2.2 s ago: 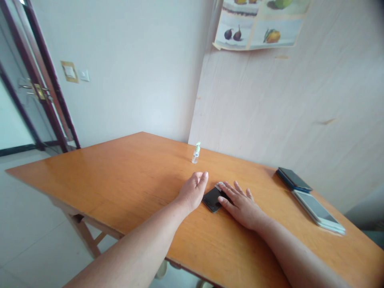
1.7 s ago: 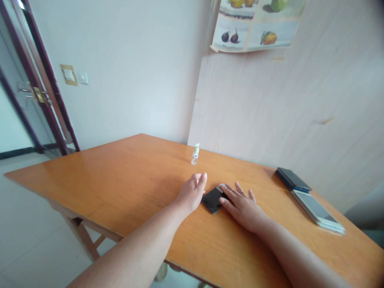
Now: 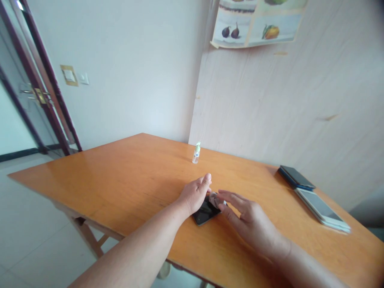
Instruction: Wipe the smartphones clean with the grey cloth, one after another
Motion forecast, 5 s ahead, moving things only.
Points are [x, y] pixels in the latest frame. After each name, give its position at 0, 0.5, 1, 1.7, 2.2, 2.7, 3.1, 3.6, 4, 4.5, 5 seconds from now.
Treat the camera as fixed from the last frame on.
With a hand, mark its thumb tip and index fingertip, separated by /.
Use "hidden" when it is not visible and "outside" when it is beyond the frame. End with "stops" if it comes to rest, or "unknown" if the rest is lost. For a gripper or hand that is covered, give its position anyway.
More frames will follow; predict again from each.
black smartphone: [207, 210] [211, 208] [213, 206] [218, 205] [217, 204] [217, 204] [219, 204] [218, 204] [218, 203] [216, 205] [215, 206]
small grey cloth: [215, 200] [221, 195] [224, 198] [228, 193] [227, 204] [228, 214] [234, 195] [225, 198] hidden hidden hidden
left hand: [208, 176]/[212, 185] [209, 177]/[213, 184] [207, 197]/[214, 198] [211, 201]/[220, 197] [212, 201]/[221, 198] [212, 200]/[221, 198] [213, 201]/[221, 198] [213, 200]/[223, 198] [212, 200]/[222, 197] [210, 199]/[222, 197] [208, 198]/[221, 197]
right hand: [224, 208]/[215, 195] [228, 197]/[225, 201] [228, 204]/[221, 203] [230, 194]/[227, 193] [225, 204]/[227, 206] [223, 212]/[225, 213] [231, 193]/[232, 194] [227, 203]/[222, 204] [224, 210]/[220, 199] [226, 210]/[217, 200] [227, 212]/[216, 204]

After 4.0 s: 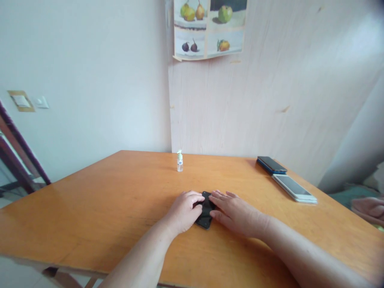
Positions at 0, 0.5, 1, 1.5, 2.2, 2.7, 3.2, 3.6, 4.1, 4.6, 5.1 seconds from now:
black smartphone: [206, 209] [205, 211] [204, 212] [205, 211] [202, 212] [202, 214] [201, 215] [204, 206] [211, 199] [210, 197] [212, 194]
small grey cloth: hidden hidden hidden hidden hidden hidden hidden [193, 213] [199, 206] [201, 203] [203, 197]
left hand: [200, 207]/[209, 202] [198, 206]/[209, 201] [196, 206]/[208, 201] [197, 203]/[208, 198] [198, 187]/[203, 189] [194, 184]/[198, 185] [192, 182]/[198, 185] [191, 182]/[197, 186] [195, 185]/[200, 188] [197, 187]/[202, 193] [198, 187]/[199, 186]
right hand: [212, 214]/[207, 203] [213, 214]/[204, 206] [214, 216]/[204, 210] [215, 217]/[202, 209] [213, 213]/[201, 201] [206, 211]/[199, 196] [205, 220]/[196, 203] [205, 245]/[188, 223] [207, 228]/[195, 212] [207, 228]/[195, 212] [207, 214]/[197, 202]

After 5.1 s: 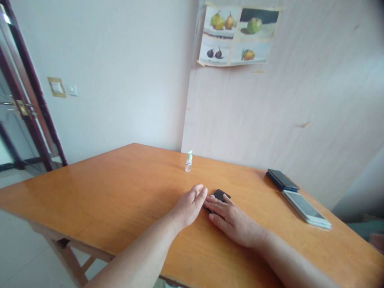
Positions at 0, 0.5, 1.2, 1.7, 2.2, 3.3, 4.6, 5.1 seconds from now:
left hand: [206, 189]/[206, 188] [205, 187]/[202, 184] [208, 190]/[209, 189] [210, 192]/[212, 194] [210, 193]/[213, 197] [211, 193]/[214, 199] [204, 212]/[206, 190] [202, 210]/[205, 189]
right hand: [212, 217]/[202, 204] [207, 221]/[199, 204] [220, 203]/[219, 193] [222, 209]/[220, 197] [221, 215]/[220, 199] [222, 208]/[218, 195] [221, 201]/[216, 191] [220, 203]/[216, 192]

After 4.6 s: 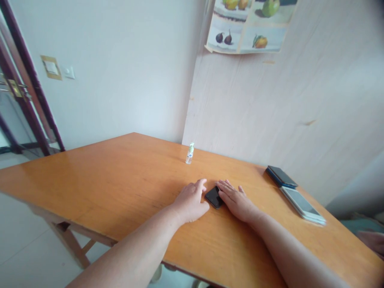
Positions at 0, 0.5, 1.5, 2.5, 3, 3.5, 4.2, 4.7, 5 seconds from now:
small grey cloth: hidden hidden [229, 190] [222, 196] [220, 192] [220, 186] [218, 187] [216, 187] [214, 188]
left hand: [203, 203]/[206, 182] [201, 201]/[205, 181] [200, 201]/[208, 185] [200, 199]/[208, 185] [201, 198]/[208, 185] [200, 198]/[206, 180] [198, 192]/[200, 176] stops
right hand: [220, 193]/[216, 184] [219, 195]/[216, 185] [220, 205]/[218, 193] [215, 212]/[210, 201] [217, 208]/[208, 200] [219, 202]/[209, 193] [220, 191]/[219, 181] [220, 191]/[220, 182] [209, 222]/[202, 195]

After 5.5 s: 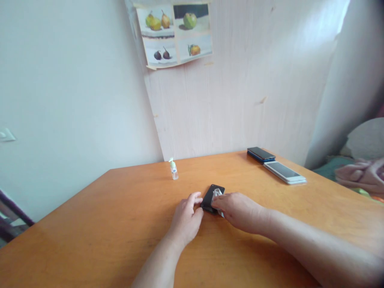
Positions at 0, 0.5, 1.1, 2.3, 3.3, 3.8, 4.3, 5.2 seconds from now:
small grey cloth: [218, 198] [221, 202] [220, 194] [218, 193] [216, 195] [212, 195] [208, 192] [218, 188]
left hand: [199, 210]/[202, 195] [199, 210]/[202, 196] [201, 210]/[204, 197] [201, 210]/[206, 201] [197, 210]/[202, 196] [196, 209]/[199, 194] [195, 207]/[193, 190] [213, 217]/[208, 202]
right hand: [223, 211]/[217, 213] [221, 203]/[220, 195] [226, 191]/[221, 190] [219, 208]/[213, 197] [219, 210]/[211, 198] [215, 215]/[206, 197] [209, 208]/[203, 193] [217, 195]/[212, 188]

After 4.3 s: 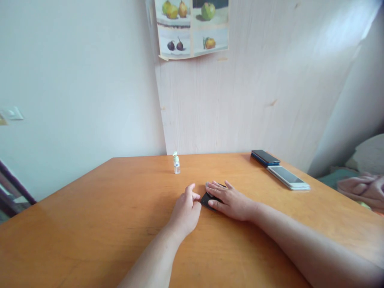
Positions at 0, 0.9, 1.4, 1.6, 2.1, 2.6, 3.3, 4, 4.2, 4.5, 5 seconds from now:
small grey cloth: [209, 189] [219, 185] [223, 188] [223, 182] [221, 181] [211, 189] [204, 195] [219, 183] [217, 186] [216, 185] [211, 188]
left hand: [195, 202]/[195, 186] [213, 214]/[209, 199] [209, 209]/[208, 201] [207, 202]/[208, 201] [204, 197]/[204, 204] [203, 202]/[204, 205] stops
right hand: [210, 204]/[204, 189] [218, 193]/[213, 186] [226, 186]/[220, 186] [225, 182]/[221, 181] [223, 181]/[220, 180] [214, 191]/[209, 188] [210, 196]/[203, 196] [221, 183]/[220, 185] [219, 186]/[217, 187] [218, 185]/[216, 187] [215, 189]/[210, 190]

